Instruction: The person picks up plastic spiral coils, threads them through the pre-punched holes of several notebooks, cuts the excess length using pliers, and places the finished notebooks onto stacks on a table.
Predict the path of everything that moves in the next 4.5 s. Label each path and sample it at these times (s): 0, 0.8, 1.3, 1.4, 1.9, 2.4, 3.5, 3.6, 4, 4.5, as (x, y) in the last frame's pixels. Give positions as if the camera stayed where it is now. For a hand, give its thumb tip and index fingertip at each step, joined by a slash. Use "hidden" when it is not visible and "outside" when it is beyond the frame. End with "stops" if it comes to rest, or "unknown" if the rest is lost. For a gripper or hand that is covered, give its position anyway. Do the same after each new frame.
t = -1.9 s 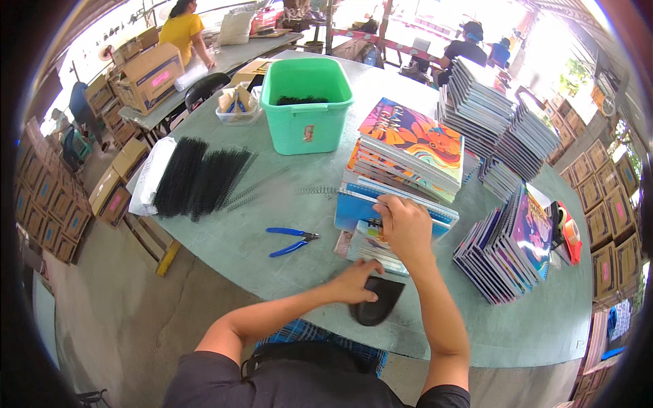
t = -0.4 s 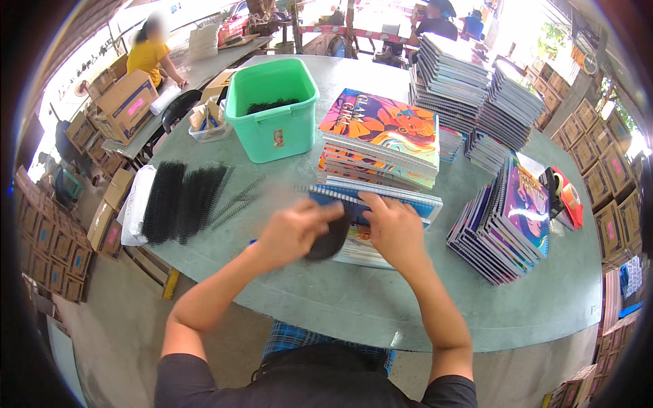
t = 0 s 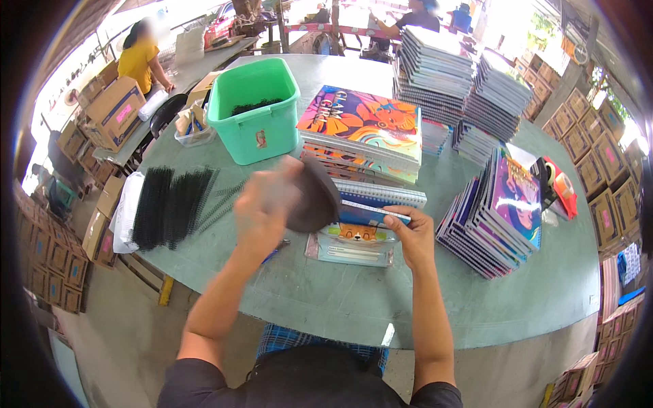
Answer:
black rubber pad: (311, 196) (343, 207) (370, 233) (371, 218) (339, 292) stops
blue-handled cutting pliers: (276, 250) (276, 250) (276, 250) (276, 250) (276, 250) (276, 250) (276, 250) (276, 250) (267, 242) (271, 213)
notebook with blue back and purple cover: (362, 213) (372, 220) (354, 218) (353, 217) (350, 219) (346, 217) (343, 215) (343, 216) (332, 216) (327, 216)
black plastic spiral coil: (282, 192) (277, 193) (310, 198) (309, 197) (321, 201) (324, 198) (340, 200) (337, 206) (330, 189) (321, 191)
left hand: (308, 210)/(315, 187) (326, 204)/(326, 176) (357, 212)/(368, 186) (363, 218)/(375, 194) (385, 240)/(391, 221) (402, 232)/(404, 224) (380, 243)/(381, 230) (323, 258)/(322, 243) (272, 254)/(267, 242) (280, 225)/(286, 217)
right hand: (382, 220)/(383, 211) (386, 216)/(383, 211) (408, 206)/(385, 211) (406, 206)/(390, 211) (389, 223)/(385, 216) (395, 230)/(392, 221) (395, 229)/(394, 216) (392, 230)/(390, 213) (293, 195)/(289, 181) (300, 194)/(279, 188)

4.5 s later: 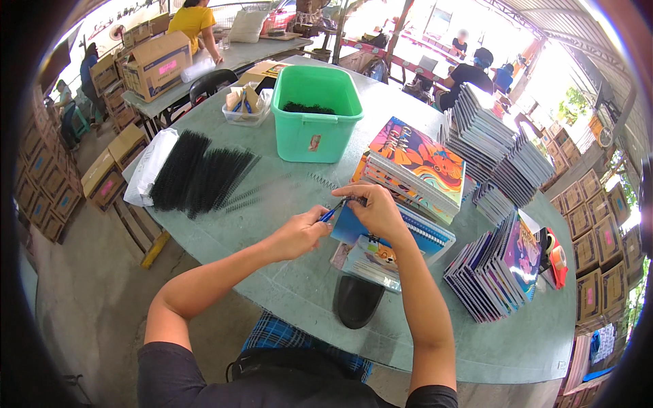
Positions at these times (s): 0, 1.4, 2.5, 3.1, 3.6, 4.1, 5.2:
blue-handled cutting pliers: (330, 213) (339, 216) (301, 202) (306, 236) (281, 239) stops
notebook with blue back and purple cover: (386, 231) (390, 234) (498, 204) (515, 246) (524, 255) stops
notebook with blue back and purple cover: hidden hidden (389, 231) (389, 231) (389, 231) (391, 242) (401, 240)
left hand: (328, 226)/(330, 221) (335, 225)/(326, 226) (286, 210)/(282, 194) (291, 242)/(282, 224) (205, 195)/(193, 196) (191, 184)/(183, 189) (150, 135)/(147, 130)
right hand: (354, 204)/(337, 193) (350, 204)/(357, 199) (517, 225)/(524, 216) (498, 220)/(506, 222) (461, 208)/(462, 205) (373, 222)/(374, 211) (353, 210)/(368, 211)

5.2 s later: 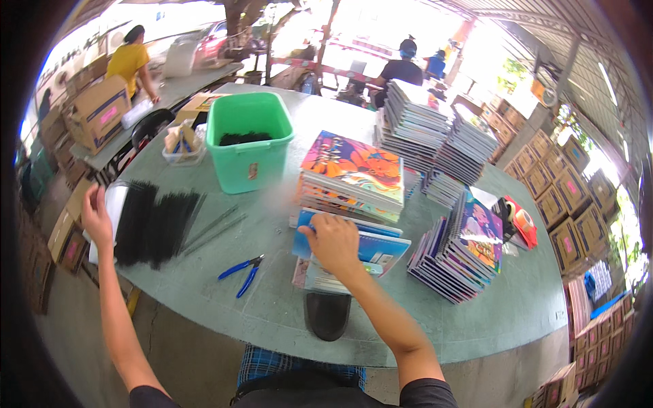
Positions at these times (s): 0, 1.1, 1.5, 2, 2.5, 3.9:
black rubber pad: (328, 314) (328, 314) (328, 314) (328, 314) (328, 314) (298, 291)
notebook with blue back and purple cover: (352, 248) (344, 246) (345, 245) (344, 246) (344, 244) (338, 247)
black plastic spiral coil: hidden (275, 258) (273, 263) (265, 282) (253, 238) (253, 242)
left hand: (100, 192)/(96, 187) (295, 230)/(290, 242) (295, 249)/(293, 236) (296, 234)/(292, 241) (285, 231)/(275, 229) (302, 285)/(296, 269)
right hand: (299, 229)/(314, 227) (306, 235)/(306, 227) (310, 234)/(311, 226) (311, 234)/(306, 226) (302, 229)/(311, 225) (342, 238)/(347, 231)

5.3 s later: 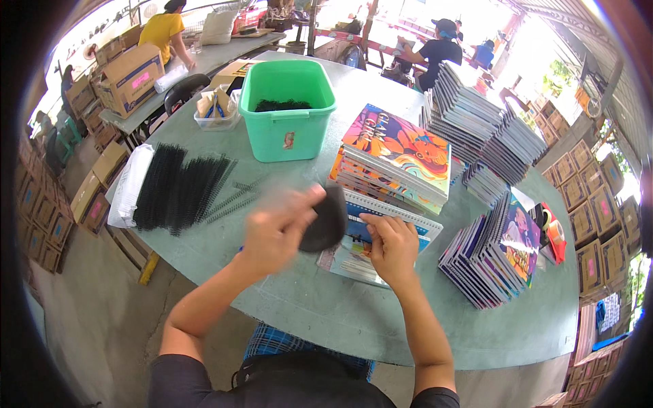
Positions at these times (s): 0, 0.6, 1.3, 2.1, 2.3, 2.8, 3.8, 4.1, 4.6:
black rubber pad: (322, 219) (344, 223) (360, 200) (393, 259) (359, 302) (346, 301) stops
blue-handled cutting pliers: (243, 249) (243, 249) (243, 249) (243, 249) (243, 249) (243, 249) (286, 231) (299, 215) (303, 214)
notebook with blue back and purple cover: (372, 228) (379, 232) (384, 235) (366, 227) (365, 227) (357, 228) (371, 228) (366, 230) (366, 231)
black plastic spiral coil: (291, 196) (324, 198) (340, 203) (357, 208) (350, 208) (344, 211) (358, 203) (350, 206) (347, 209)
left hand: (313, 218)/(327, 196) (333, 213)/(345, 193) (357, 212)/(371, 191) (387, 244)/(397, 227) (360, 290)/(372, 276) (408, 254)/(413, 244) (284, 248)/(284, 235) (296, 229)/(300, 224) (302, 228)/(302, 224)
right hand: (370, 228)/(366, 218) (399, 238)/(398, 230) (401, 237)/(398, 230) (417, 237)/(398, 230) (401, 244)/(399, 233) (403, 247)/(399, 244) (321, 201)/(313, 183) (322, 207)/(306, 192) (321, 206)/(301, 199)

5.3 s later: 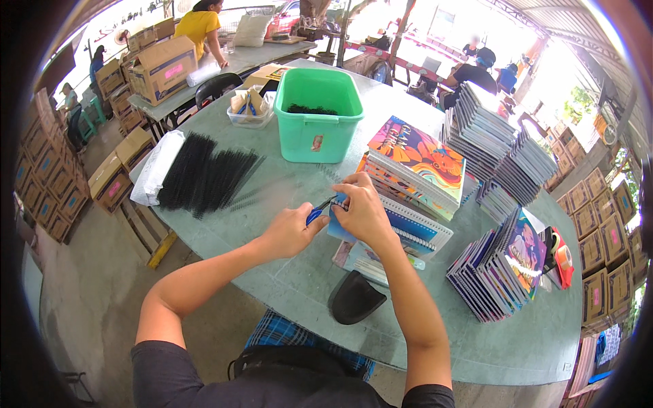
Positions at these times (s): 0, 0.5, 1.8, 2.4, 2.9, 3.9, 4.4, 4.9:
blue-handled cutting pliers: (319, 210) (324, 209) (312, 212) (285, 232) stops
notebook with blue back and purple cover: (383, 231) (384, 229) (381, 226) (530, 254) (524, 256) (528, 250) stops
notebook with blue back and purple cover: hidden hidden hidden (369, 228) (369, 228) (385, 224) (384, 228) (387, 230)
left hand: (326, 219)/(309, 222) (323, 221)/(310, 220) (309, 221)/(301, 208) (203, 184)/(201, 178) (178, 191)/(175, 183) (214, 107)/(218, 106) (313, 229)/(331, 192) (337, 202)/(332, 197)
right hand: (340, 205)/(337, 193) (338, 205)/(345, 201) (396, 240)/(393, 228) (538, 286)/(540, 274) (539, 283)/(535, 279) (366, 205)/(371, 193) (347, 217)/(356, 199) (340, 209)/(353, 205)

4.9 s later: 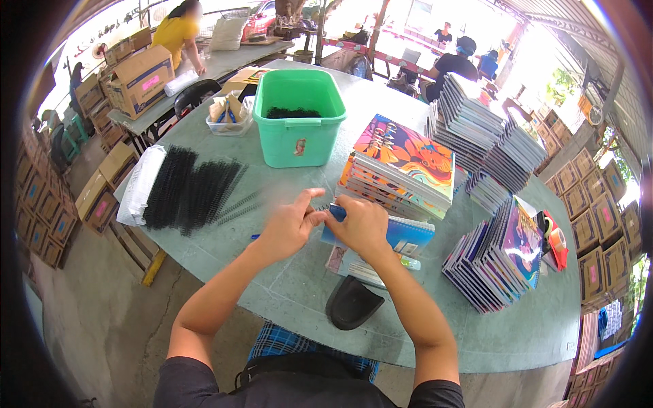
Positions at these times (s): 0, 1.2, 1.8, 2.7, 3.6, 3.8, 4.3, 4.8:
black rubber pad: (353, 303) (353, 303) (353, 303) (355, 304) (326, 247) (328, 211) (339, 207) (354, 205)
black plastic spiral coil: (303, 216) (299, 217) (288, 210) (294, 202) (310, 202) (312, 202) (332, 212) (340, 207)
left hand: (325, 210)/(319, 205) (322, 218)/(318, 222) (316, 215)/(310, 210) (351, 285)/(342, 269) (316, 242)/(336, 224) (322, 225)/(343, 204) (331, 220)/(348, 198) (346, 222)/(361, 202)
right hand: (328, 216)/(342, 210) (340, 225)/(336, 210) (335, 218)/(342, 216) (340, 207)/(345, 194) (370, 231)/(366, 221) (374, 231)/(371, 220) (406, 245)/(405, 235) (405, 239)/(404, 233)

